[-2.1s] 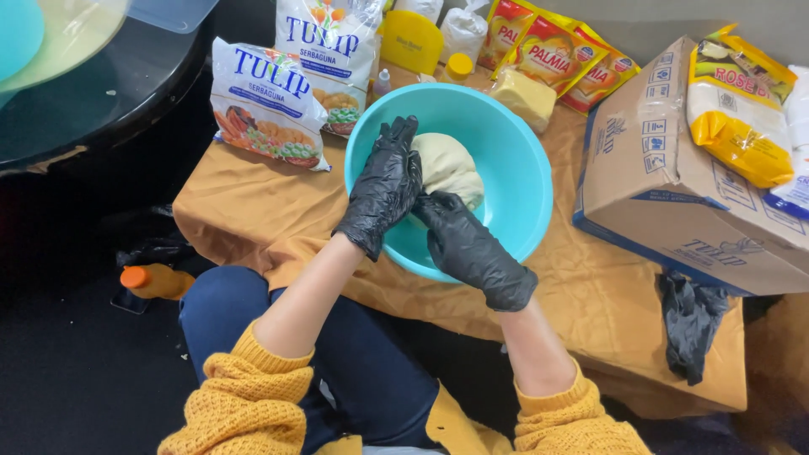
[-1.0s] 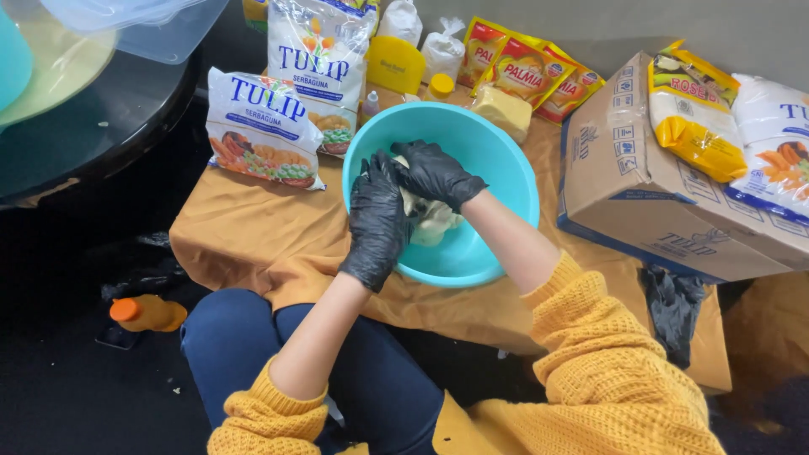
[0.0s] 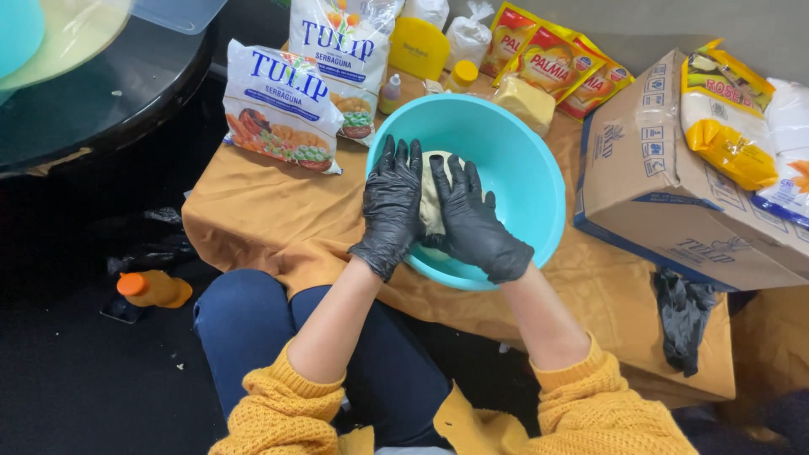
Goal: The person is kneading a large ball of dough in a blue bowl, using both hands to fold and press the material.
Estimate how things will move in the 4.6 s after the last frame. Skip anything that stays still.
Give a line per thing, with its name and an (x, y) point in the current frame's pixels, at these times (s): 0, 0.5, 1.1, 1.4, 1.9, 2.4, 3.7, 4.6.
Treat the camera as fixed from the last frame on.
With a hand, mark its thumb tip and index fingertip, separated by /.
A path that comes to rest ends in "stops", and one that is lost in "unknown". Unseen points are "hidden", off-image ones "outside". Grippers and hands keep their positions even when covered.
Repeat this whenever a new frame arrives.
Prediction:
ball of pale dough: (437, 197) (428, 202) (427, 199) (430, 200) (434, 214) (445, 233) (437, 218) (435, 211)
left hand: (413, 227)/(417, 141) (393, 179)/(408, 147) (395, 216)/(357, 162) (401, 206)/(367, 172) (386, 214)/(356, 164) (385, 213)/(353, 159) (396, 204)/(368, 154) (390, 197)/(368, 148)
right hand: (424, 241)/(434, 161) (420, 253)/(424, 164) (410, 245)/(431, 153) (397, 198)/(421, 150) (394, 216)/(401, 167) (483, 275)/(463, 244) (397, 222)/(393, 180) (411, 238)/(386, 192)

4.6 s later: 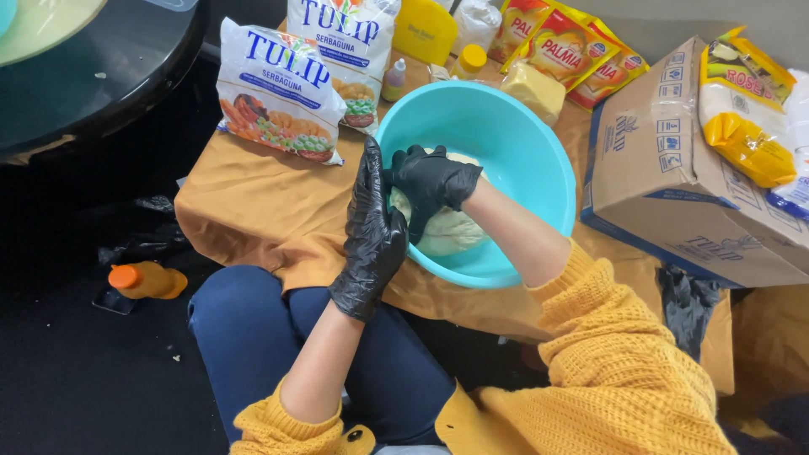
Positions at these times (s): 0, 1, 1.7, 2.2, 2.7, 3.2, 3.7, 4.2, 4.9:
ball of pale dough: (442, 206) (491, 171) (470, 200) (449, 184) (455, 206) (444, 198) (443, 189) stops
left hand: (399, 194)/(376, 142) (401, 198)/(381, 148) (400, 198)/(379, 147) (403, 200)/(379, 152) (398, 201)/(376, 144) (389, 204)/(368, 145) (397, 207)/(374, 149) stops
right hand: (418, 234)/(392, 185) (522, 147)/(545, 122) (457, 237)/(476, 143) (404, 211)/(396, 157) (463, 230)/(443, 185) (434, 205)/(418, 168) (448, 212)/(440, 161) (443, 213)/(435, 175) (431, 140)/(435, 132)

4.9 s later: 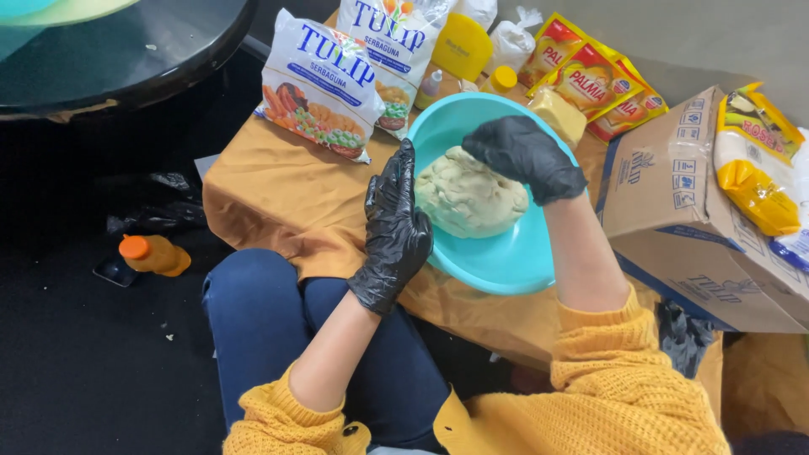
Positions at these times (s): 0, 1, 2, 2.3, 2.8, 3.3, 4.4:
ball of pale dough: (470, 195) (473, 228) (517, 187) (496, 207) (487, 212) (471, 197) (482, 220)
right hand: (462, 149)/(465, 142) (442, 225)/(438, 175) (551, 160)/(561, 128) (513, 213)/(519, 176) (487, 208)/(500, 165) (448, 173)/(463, 140) (446, 249)/(431, 218)

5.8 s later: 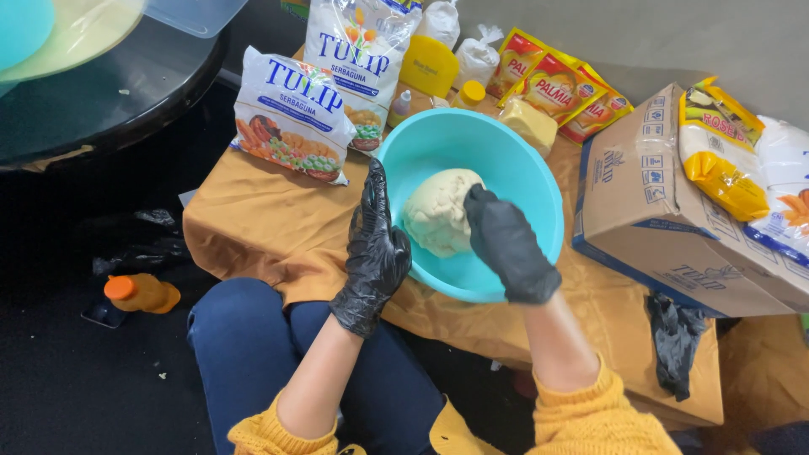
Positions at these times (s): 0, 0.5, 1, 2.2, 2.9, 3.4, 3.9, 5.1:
ball of pale dough: (445, 211) (441, 214) (436, 198) (435, 211) (433, 222) (444, 230) (438, 220) (441, 221)
right hand: (470, 214)/(465, 191) (454, 229)/(441, 201) (458, 200)/(455, 179) (435, 248)/(432, 219) (424, 213)/(419, 190) (472, 254)/(464, 235) (460, 192)/(461, 168) (421, 222)/(413, 188)

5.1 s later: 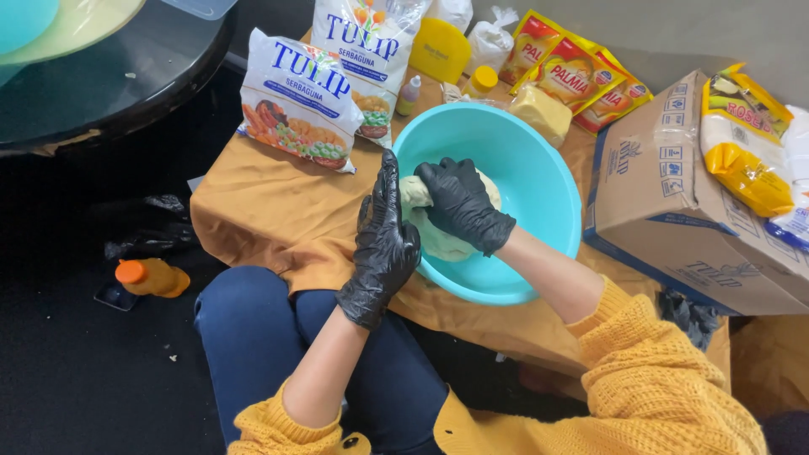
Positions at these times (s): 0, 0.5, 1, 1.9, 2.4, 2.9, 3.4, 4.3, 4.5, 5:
right hand: (429, 213)/(421, 178) (425, 181)/(422, 151) (425, 219)/(422, 151) (474, 218)/(479, 201) (450, 214)/(445, 148) (449, 196)/(458, 178) (465, 181)/(464, 159) (456, 193)/(461, 164) (458, 193)/(462, 161) (496, 176)/(486, 170)

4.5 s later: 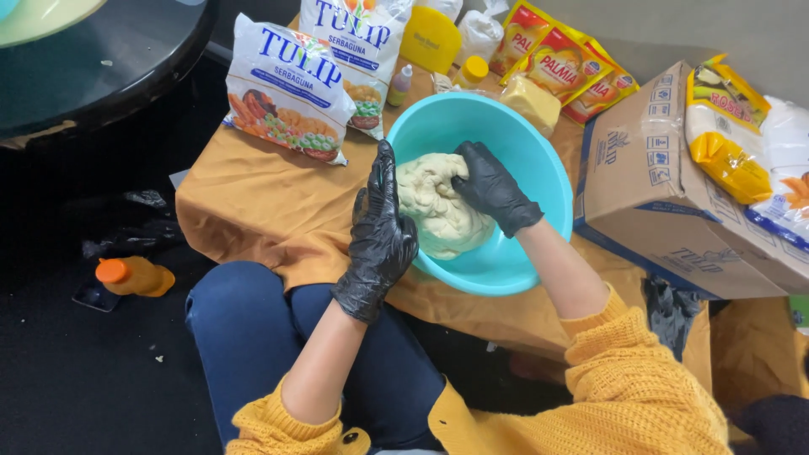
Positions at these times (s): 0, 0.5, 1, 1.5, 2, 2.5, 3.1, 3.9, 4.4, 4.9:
ball of pale dough: (442, 205) (446, 205) (443, 210) (440, 212) (441, 213) (471, 202) (465, 202) (448, 218) (462, 228) (463, 221)
left hand: (412, 208)/(391, 147) (417, 209)/(397, 149) (410, 210)/(392, 153) (403, 216)/(392, 156) (398, 213)/(390, 154) (404, 202)/(385, 149) (418, 215)/(403, 163) (410, 209)/(392, 153) (412, 212)/(401, 151) (461, 235)/(465, 198)
right hand: (451, 184)/(455, 152) (489, 166)/(479, 161) (460, 205)/(455, 188) (428, 215)/(432, 191) (402, 205)/(395, 179) (495, 202)/(492, 179) (477, 202)/(493, 187) (434, 220)/(429, 177) (445, 251)/(439, 222) (472, 230)/(481, 201)

